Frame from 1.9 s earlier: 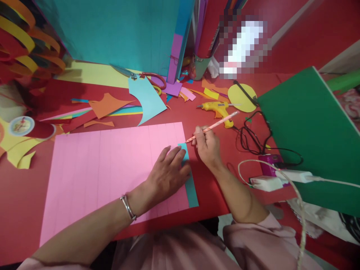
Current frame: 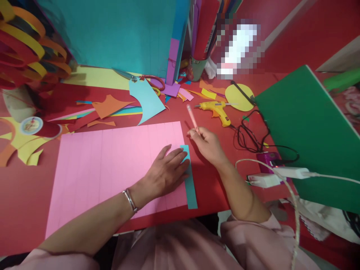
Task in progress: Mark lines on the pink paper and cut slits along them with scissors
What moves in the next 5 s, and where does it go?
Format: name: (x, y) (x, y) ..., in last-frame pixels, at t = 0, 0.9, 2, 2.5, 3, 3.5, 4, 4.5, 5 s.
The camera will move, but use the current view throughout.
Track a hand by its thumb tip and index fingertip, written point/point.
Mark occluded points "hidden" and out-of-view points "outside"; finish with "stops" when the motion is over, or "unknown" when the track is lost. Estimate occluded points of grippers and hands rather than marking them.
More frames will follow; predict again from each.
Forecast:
large pink paper sheet: (119, 176) (119, 176) (180, 174) (180, 176) (178, 171) stops
short teal paper strip: (189, 176) (181, 175) (162, 214) (131, 189) (126, 185) stops
pink pencil: (193, 121) (187, 129) (184, 167) (158, 165) (159, 162) (122, 164) stops
left hand: (187, 172)/(189, 163) (180, 159)/(177, 150) (160, 189)/(158, 188) (131, 168)/(125, 161) (128, 200)/(133, 192) (128, 198)/(135, 189) (126, 199)/(132, 192) (126, 200)/(131, 194) (126, 200)/(131, 195)
right hand: (190, 131)/(189, 136) (181, 147)/(186, 146) (194, 175)/(190, 159) (170, 171)/(166, 158) (170, 168)/(165, 157) (130, 168)/(132, 160) (128, 170)/(133, 158) stops

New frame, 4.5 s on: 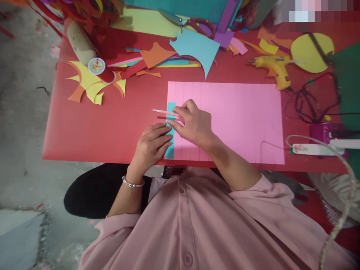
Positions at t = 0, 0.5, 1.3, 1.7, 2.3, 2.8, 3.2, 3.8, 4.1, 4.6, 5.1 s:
left hand: (171, 143)/(175, 139) (171, 143)/(174, 140) (170, 143)/(173, 141) (170, 143)/(174, 137) (170, 142)/(174, 138) (170, 142)/(175, 137) (166, 140)/(172, 132) (166, 124)/(173, 118) (171, 138)/(172, 118) stops

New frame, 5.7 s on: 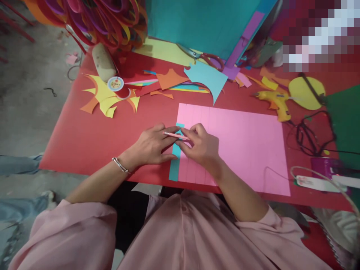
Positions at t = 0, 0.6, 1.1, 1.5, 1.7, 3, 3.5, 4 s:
pink pencil: (177, 136) (179, 137) (213, 111) (206, 114) (206, 114) (206, 113) (205, 112) (170, 161)
right hand: (178, 141)/(180, 130) (181, 139)/(183, 130) (193, 105)/(187, 114) (182, 114)/(185, 122) (182, 114)/(185, 122) (182, 113)/(185, 122) (183, 113)/(185, 122) (182, 163)/(180, 161)

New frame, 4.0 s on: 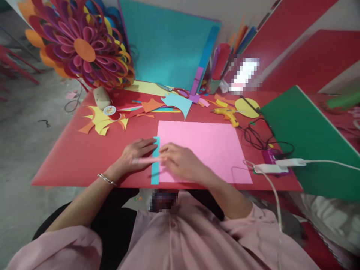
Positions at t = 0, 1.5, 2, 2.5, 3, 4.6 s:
large pink paper sheet: (201, 150) (201, 150) (182, 153) (179, 155) stops
short teal paper strip: (156, 160) (178, 107) (170, 108) stops
pink pencil: (149, 160) (195, 164) (181, 167) (167, 118) (168, 108) (173, 108)
left hand: (155, 159)/(158, 147) (171, 109)/(172, 103) (181, 146)/(186, 137) (181, 148)/(184, 140) stops
right hand: (157, 159)/(157, 160) (196, 162)/(193, 153) (185, 168)/(176, 160) (174, 121)/(174, 124) (176, 112)/(174, 112) (187, 86)/(192, 79)

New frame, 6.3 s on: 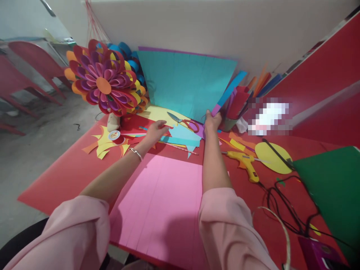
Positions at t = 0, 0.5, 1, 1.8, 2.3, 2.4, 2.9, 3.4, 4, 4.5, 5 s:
short teal paper strip: (180, 141) (182, 144) (182, 150) (181, 158) (180, 159) (180, 159) (178, 158) (181, 160) (174, 156) stops
pink pencil: (180, 148) (180, 148) (180, 148) (180, 148) (180, 148) (180, 148) (180, 148) hidden hidden (178, 179) (173, 192)
long wide red paper strip: (147, 123) (147, 123) (147, 123) (147, 123) (147, 123) (147, 123) (149, 125) (145, 119) (132, 179) (160, 195) (155, 197)
light blue paper offcut: (184, 136) (185, 136) (181, 137) (181, 149) stops
orange paper offcut: (154, 134) (154, 134) (155, 135) (152, 138) (148, 143) (147, 143) (151, 143) stops
left hand: (170, 128)/(168, 123) (181, 150)/(180, 142) (178, 151)/(176, 150) (175, 148)/(174, 149) (172, 144)/(171, 148) (172, 144)/(172, 148) (172, 144)/(173, 146) (173, 142)/(174, 143) (177, 160)/(180, 162) (179, 173)/(187, 168) unknown
right hand: (209, 109)/(210, 109) (204, 111)/(212, 110) (202, 120)/(218, 112) (183, 134)/(181, 134) (189, 132)/(186, 131) (190, 131)/(187, 130) (176, 137)/(179, 135) (182, 128)/(182, 131) (209, 210)/(199, 194) (196, 211)/(187, 202) (201, 210)/(194, 201)

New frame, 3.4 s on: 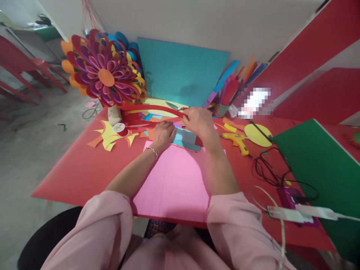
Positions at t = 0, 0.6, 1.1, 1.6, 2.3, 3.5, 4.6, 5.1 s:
pink pencil: hidden hidden (187, 158) (186, 166) (184, 183) (202, 180) (206, 179) (207, 178)
long wide red paper strip: (152, 109) (160, 154) (173, 173) (169, 175) (170, 181) (169, 172) (172, 168) (184, 168)
left hand: (176, 129)/(176, 130) (181, 144)/(184, 146) (184, 155)/(190, 151) unknown
right hand: (185, 114)/(184, 118) (218, 171)/(208, 163) (203, 181)/(195, 177) (207, 181)/(200, 176) (203, 186)/(202, 180) (211, 183)/(210, 174) (213, 182)/(211, 175) (214, 182)/(212, 175)

